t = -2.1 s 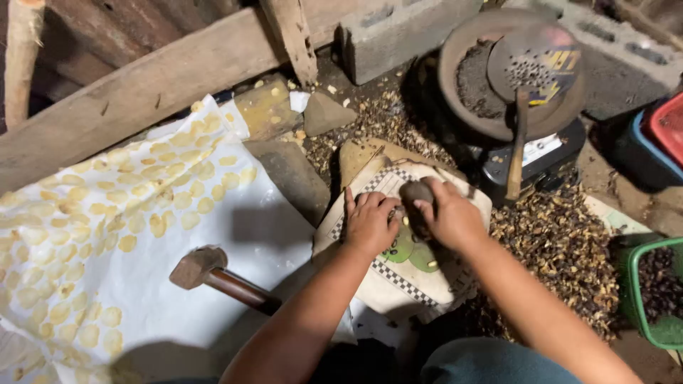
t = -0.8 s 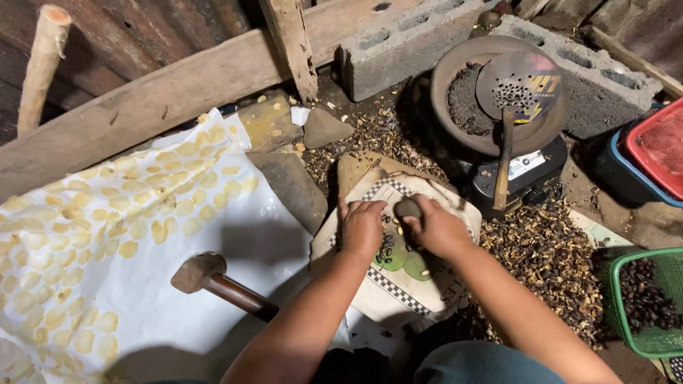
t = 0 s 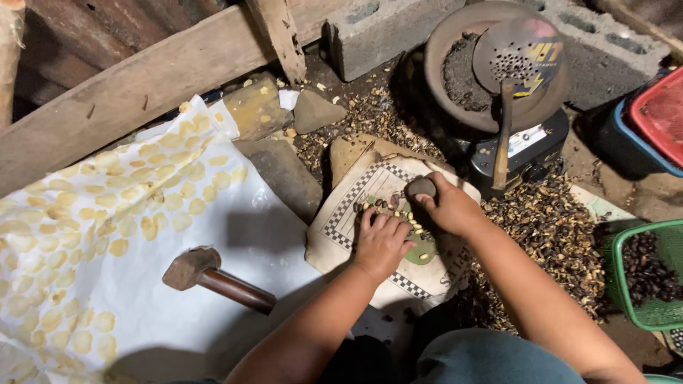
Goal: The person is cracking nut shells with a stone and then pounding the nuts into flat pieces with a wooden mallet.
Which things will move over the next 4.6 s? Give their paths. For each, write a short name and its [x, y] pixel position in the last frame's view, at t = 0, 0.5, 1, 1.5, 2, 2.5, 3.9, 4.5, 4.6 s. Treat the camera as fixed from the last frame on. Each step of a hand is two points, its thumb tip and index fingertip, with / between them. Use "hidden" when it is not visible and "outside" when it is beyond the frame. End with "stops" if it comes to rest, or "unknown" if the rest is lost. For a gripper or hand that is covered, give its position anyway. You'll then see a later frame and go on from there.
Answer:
round grey stone: [420, 189] [426, 209] [424, 188] [416, 201] [413, 202] [430, 197] [544, 280] stops
left hand: [412, 243]/[407, 229] [395, 206]/[399, 183] [415, 235]/[413, 223] [396, 213]/[398, 207] [389, 217]/[388, 201] [449, 308]/[454, 298] [367, 239]/[370, 243] [381, 279]/[385, 283] [382, 272]/[386, 284]
right hand: [418, 198]/[429, 178] [424, 220]/[434, 196] [421, 201]/[431, 177] [413, 213]/[421, 195] [414, 217]/[414, 192] [423, 206]/[432, 185] [423, 251]/[423, 243] [411, 220]/[413, 216] [402, 211]/[403, 206]

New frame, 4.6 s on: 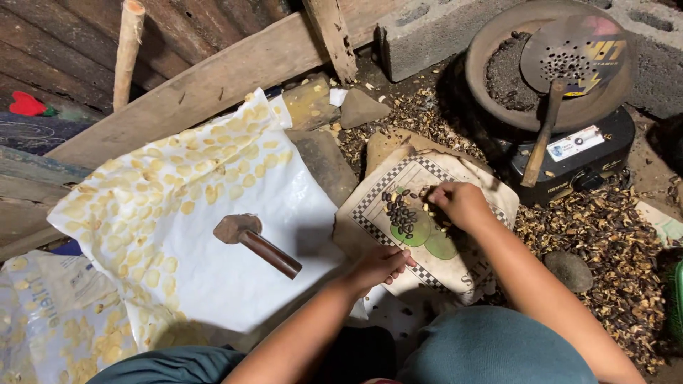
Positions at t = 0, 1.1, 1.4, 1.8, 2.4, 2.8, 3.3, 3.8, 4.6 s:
handful of pale yellow nut kernels: hidden hidden hidden [406, 258] [412, 248] [398, 251] [388, 253] [393, 241] [399, 247]
left hand: [407, 254]/[412, 267] [391, 253]/[387, 266] [386, 243]/[388, 256] [408, 242]/[411, 252] [412, 237]/[422, 235] [403, 228]/[411, 233] [403, 241]/[420, 217] [393, 226]/[395, 235] [392, 221]/[396, 227]
right hand: [434, 198]/[436, 194] [401, 203]/[396, 197] [407, 203]/[409, 200] [453, 203]/[451, 199] [432, 217]/[429, 216] [466, 196]/[462, 189] [451, 201]/[448, 189] [449, 235]/[440, 219] [437, 218]/[435, 210]

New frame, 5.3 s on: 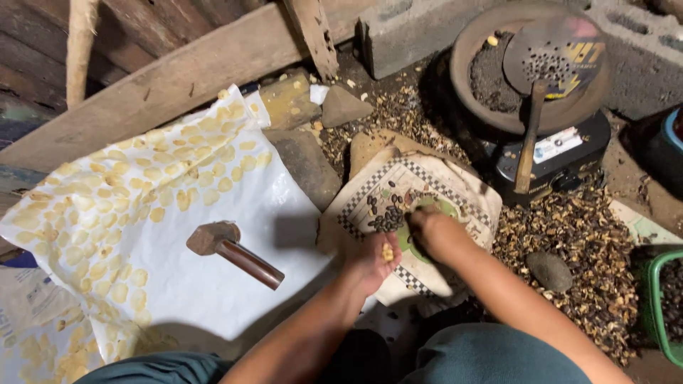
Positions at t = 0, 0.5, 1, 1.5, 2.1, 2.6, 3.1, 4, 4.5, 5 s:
brown mallet: [229, 250] [229, 250] [223, 278] [282, 223] [206, 204] [226, 202] [220, 195] [223, 205] [193, 212] [203, 205]
handful of pale yellow nut kernels: [387, 252] [388, 230] [182, 233] hidden hidden hidden hidden hidden hidden hidden
left hand: [387, 234]/[390, 239] [392, 209]/[397, 222] [178, 219]/[180, 219] [216, 221]/[214, 214] [227, 209]/[224, 201] [199, 233]/[192, 224] [208, 235]/[199, 223] [201, 226]/[200, 219] [213, 215]/[200, 195] [199, 231]/[196, 226]
right hand: [416, 229]/[413, 221] [477, 273]/[456, 250] [249, 290]/[253, 250] [296, 231]/[310, 210] [223, 205]/[228, 189] [241, 210]/[256, 196] [234, 201]/[249, 190] [239, 214]/[253, 199] [213, 220]/[217, 208] [218, 213]/[233, 195]

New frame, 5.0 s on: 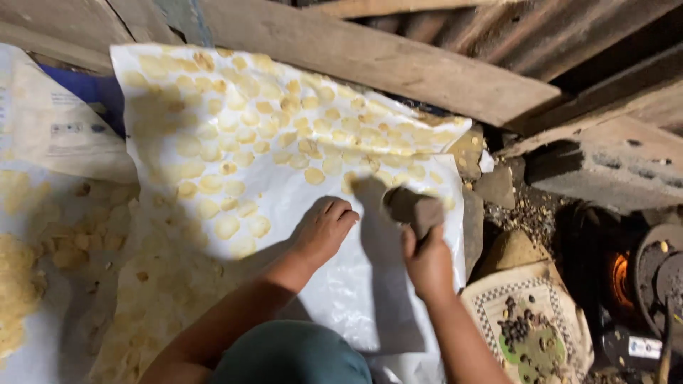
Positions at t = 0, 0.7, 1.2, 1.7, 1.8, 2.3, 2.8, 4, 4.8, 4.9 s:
brown mallet: [417, 220] [433, 212] [392, 217] [395, 207] [390, 216] [398, 219] [372, 208] [375, 222] [380, 219] [405, 200]
left hand: [354, 226]/[356, 219] [356, 224]/[359, 220] [335, 215]/[334, 211] [326, 220]/[327, 207] [328, 219]/[329, 208] [341, 210]/[345, 205] [332, 217]/[325, 200] [322, 214]/[318, 212] [322, 218]/[332, 208] [327, 214]/[338, 196]
right hand: [406, 230]/[429, 225] [418, 226]/[433, 226] [383, 228]/[400, 225] [382, 221]/[402, 218] [382, 226]/[404, 215] [388, 230]/[404, 224] [368, 216]/[387, 208] [371, 236]/[387, 225] [372, 231]/[387, 228] [393, 221]/[402, 217]

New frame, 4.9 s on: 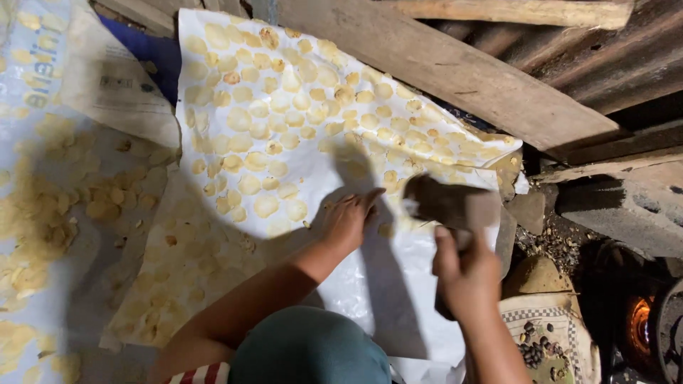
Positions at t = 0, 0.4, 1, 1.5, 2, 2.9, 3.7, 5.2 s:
brown mallet: [454, 215] [397, 226] [405, 220] [388, 211] [386, 211] [453, 260] [385, 235] [382, 237]
left hand: [364, 215]/[378, 199] [350, 221]/[349, 196] [347, 216]/[350, 213] [329, 210]/[337, 177] [320, 200]/[325, 192] [365, 232]/[371, 212] [295, 226]/[298, 215] [339, 219]/[326, 185]
right hand: [439, 234]/[446, 232] [388, 239]/[412, 232] [396, 231]/[409, 235] [380, 221]/[401, 216] [381, 221]/[404, 208] [435, 279]/[424, 275] [382, 250]/[400, 241] [377, 248]/[394, 239]

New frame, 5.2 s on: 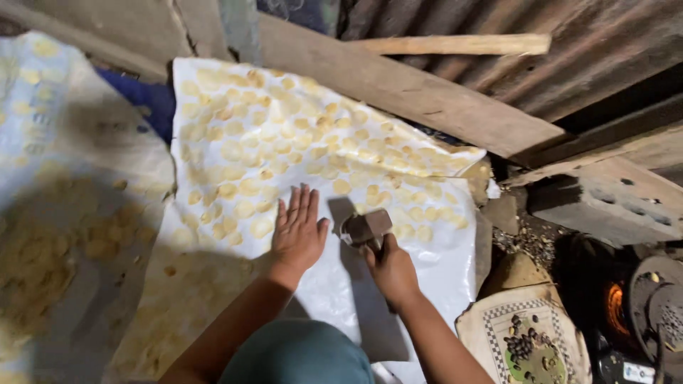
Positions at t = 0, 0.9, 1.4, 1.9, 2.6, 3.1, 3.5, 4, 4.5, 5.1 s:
brown mallet: [369, 236] [401, 272] stops
perforated metal skimmer with wooden handle: [664, 329] [681, 357] outside [635, 331] [596, 311] [640, 319] [637, 332] [621, 306] stops
right hand: [366, 247]/[381, 238] [627, 383]/outside outside [633, 380]/[632, 369] [625, 370]/[617, 358] outside outside [630, 375]/[628, 363] [550, 363]/[556, 355] outside

